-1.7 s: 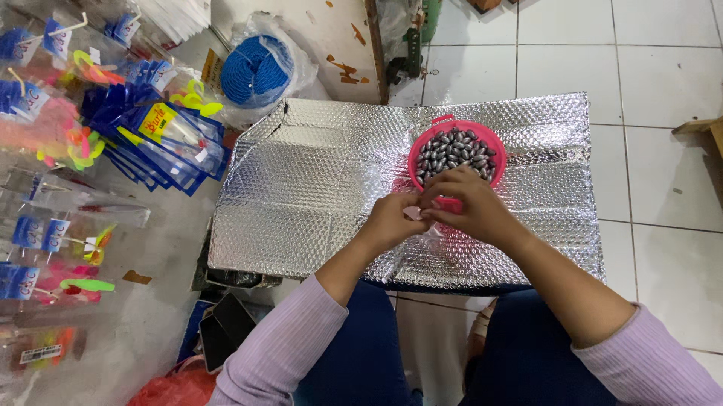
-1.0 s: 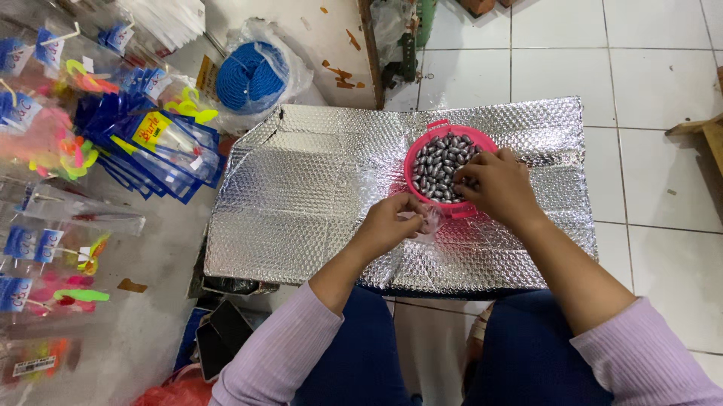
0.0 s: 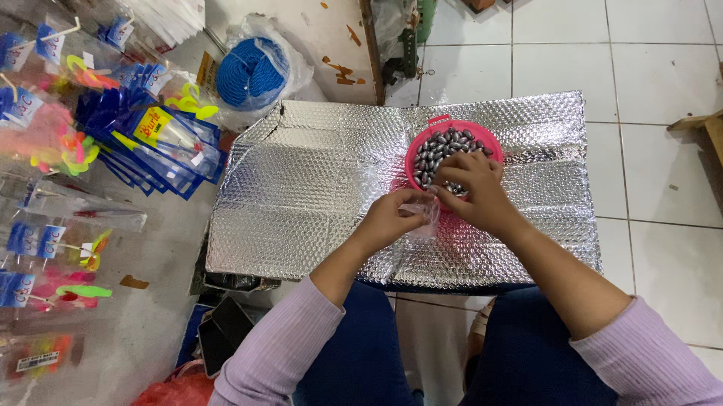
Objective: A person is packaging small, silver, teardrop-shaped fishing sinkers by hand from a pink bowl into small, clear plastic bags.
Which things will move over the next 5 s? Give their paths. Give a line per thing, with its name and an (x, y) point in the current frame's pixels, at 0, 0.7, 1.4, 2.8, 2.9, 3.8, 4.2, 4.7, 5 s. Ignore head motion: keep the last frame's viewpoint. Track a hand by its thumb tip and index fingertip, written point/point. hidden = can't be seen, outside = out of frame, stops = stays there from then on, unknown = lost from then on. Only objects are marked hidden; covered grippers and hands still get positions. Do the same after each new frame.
left hand: (426, 222)/(432, 197) (425, 221)/(432, 196) (426, 221)/(428, 194) (419, 206)/(429, 196) (419, 206)/(428, 195) (419, 208)/(428, 193) (417, 206)/(426, 193) (417, 207)/(428, 194) (420, 216)/(432, 199)
right hand: (433, 191)/(439, 190) (452, 192)/(457, 187) (446, 180)/(448, 169) (473, 179)/(475, 175) (474, 177)/(478, 176) (423, 198)/(434, 197) (426, 193)/(436, 195) (504, 145)/(502, 140) (463, 203)/(440, 167)

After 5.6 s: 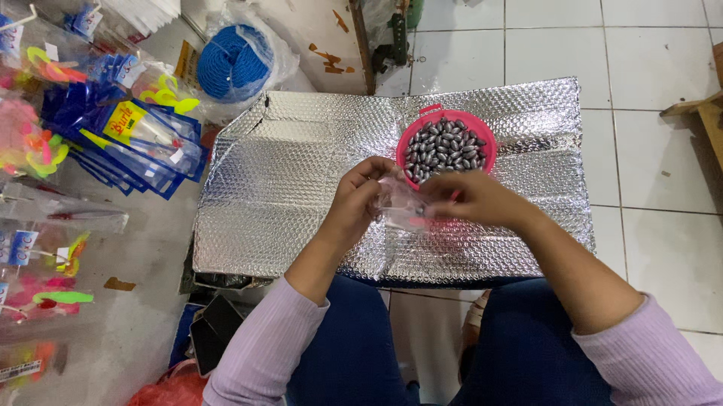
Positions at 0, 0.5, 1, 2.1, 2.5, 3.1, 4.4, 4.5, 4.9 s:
small clear plastic bag: (402, 200) (389, 192) (389, 192) (389, 194) (390, 196) (399, 201) (403, 195) stops
left hand: (384, 193)/(394, 172) (371, 174)/(380, 164) (377, 176)/(384, 166) (366, 180)/(370, 163) (368, 183)/(376, 162) (391, 200)/(397, 171) (401, 197)/(404, 173) stops
right hand: (425, 211)/(418, 196) (486, 154)/(503, 137) (472, 165)/(499, 152) (481, 170)/(490, 171) (481, 169)/(495, 177) (478, 165)/(486, 162) (436, 178)/(430, 154) (455, 176)/(453, 152) (463, 174)/(461, 160)

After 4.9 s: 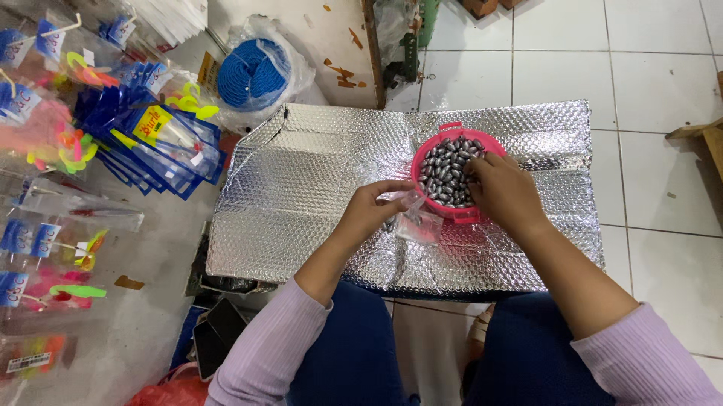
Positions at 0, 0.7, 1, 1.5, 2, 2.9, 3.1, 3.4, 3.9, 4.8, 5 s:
small clear plastic bag: (412, 205) (412, 205) (413, 205) (416, 207) (414, 207) (413, 206) (409, 207) (411, 204) (413, 205) (374, 181) (373, 180)
left hand: (411, 204)/(415, 182) (407, 207)/(415, 184) (411, 210)/(416, 184) (417, 211)/(422, 184) (415, 207)/(419, 183) (409, 200)/(416, 179) (403, 201)/(411, 180) (404, 202)/(417, 178) (409, 203)/(417, 178) (353, 183)/(353, 157) (350, 184)/(337, 156)
right hand: (471, 188)/(469, 174) (477, 181)/(473, 173) (476, 177)/(475, 166) (428, 192)/(425, 179) (459, 193)/(458, 181) (461, 181)/(462, 175) (459, 184)/(460, 178) (460, 177)/(461, 169) (441, 181)/(439, 173) (462, 176)/(455, 171) (462, 177)/(455, 172)

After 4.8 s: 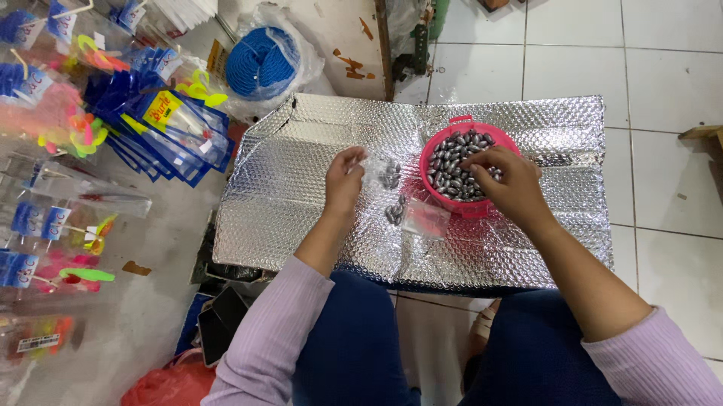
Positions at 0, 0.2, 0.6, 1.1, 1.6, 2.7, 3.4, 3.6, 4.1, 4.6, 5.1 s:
small clear plastic bag: (383, 174) (381, 173) (392, 174) (402, 178) (411, 181) (411, 181) (411, 181) (411, 181) hidden hidden hidden
small clear plastic bag: hidden hidden hidden hidden hidden (438, 215) (463, 179) (455, 174) (446, 174) (438, 183) (431, 181)
pack of empty clear plastic bags: (426, 219) (426, 219) (426, 219) (426, 219) (426, 223) (438, 229) stops
left hand: (362, 175)/(362, 150) (359, 176)/(346, 148) (377, 173)/(369, 157) (381, 173)/(382, 160) (395, 181)/(404, 171) (434, 233)/(430, 224) (387, 170)/(365, 143) (371, 158)/(364, 149) (462, 198)/(446, 184) (423, 176)/(425, 171) (415, 185)/(431, 172)
right hand: (472, 170)/(465, 165) (473, 171)/(465, 166) (474, 171)/(467, 165) (440, 228)/(428, 224) (442, 251)/(431, 223) (443, 230)/(446, 203) (482, 164)/(481, 189) (466, 172)/(469, 179) (444, 176)/(446, 187) (445, 189)/(450, 198) (451, 179)/(444, 193)

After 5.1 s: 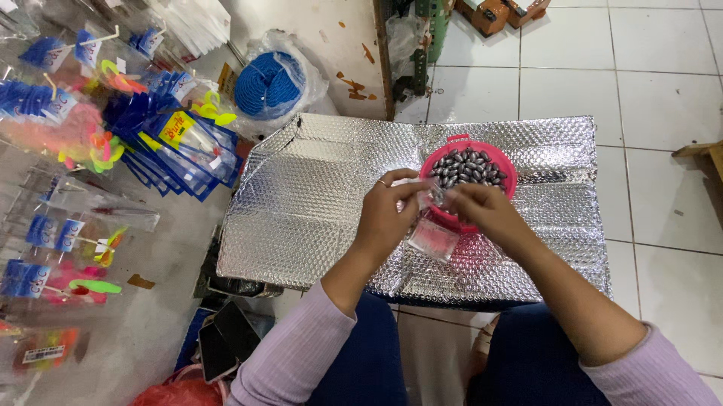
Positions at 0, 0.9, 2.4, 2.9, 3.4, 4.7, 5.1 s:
small clear plastic bag: (430, 196) (417, 207) (424, 208) (423, 206) (421, 208) (410, 197) (428, 203)
left hand: (415, 200)/(431, 188) (407, 203)/(420, 197) (420, 207)/(434, 196) (412, 201)/(428, 189) (421, 215)/(437, 193) (398, 187)/(410, 172) (425, 207)/(436, 182)
right hand: (449, 195)/(443, 208) (480, 186)/(481, 177) (468, 193)/(467, 185) (461, 202)/(465, 197) (464, 190)/(465, 185) (474, 185)/(469, 175) (454, 188)/(456, 177)

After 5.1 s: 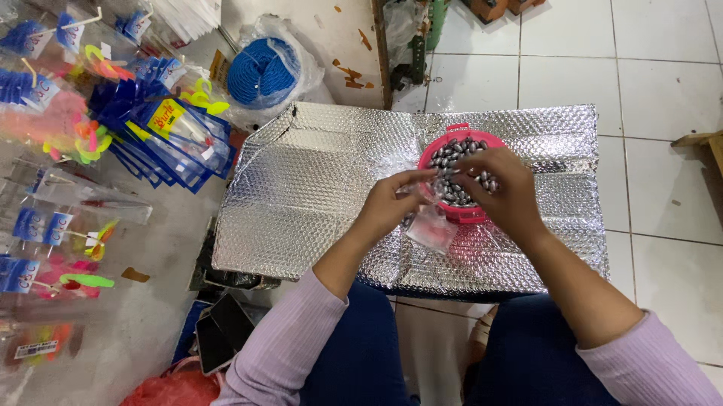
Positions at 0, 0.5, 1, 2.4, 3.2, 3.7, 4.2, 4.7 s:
left hand: (423, 198)/(434, 172) (421, 194)/(432, 169) (410, 186)/(425, 165) (422, 194)/(434, 173) stops
right hand: (453, 178)/(455, 167) (487, 156)/(485, 149) (475, 182)/(476, 170) (446, 179)/(449, 179) (446, 178)/(451, 180) (479, 178)/(478, 153) (477, 183)/(476, 168) (475, 168)/(477, 164)

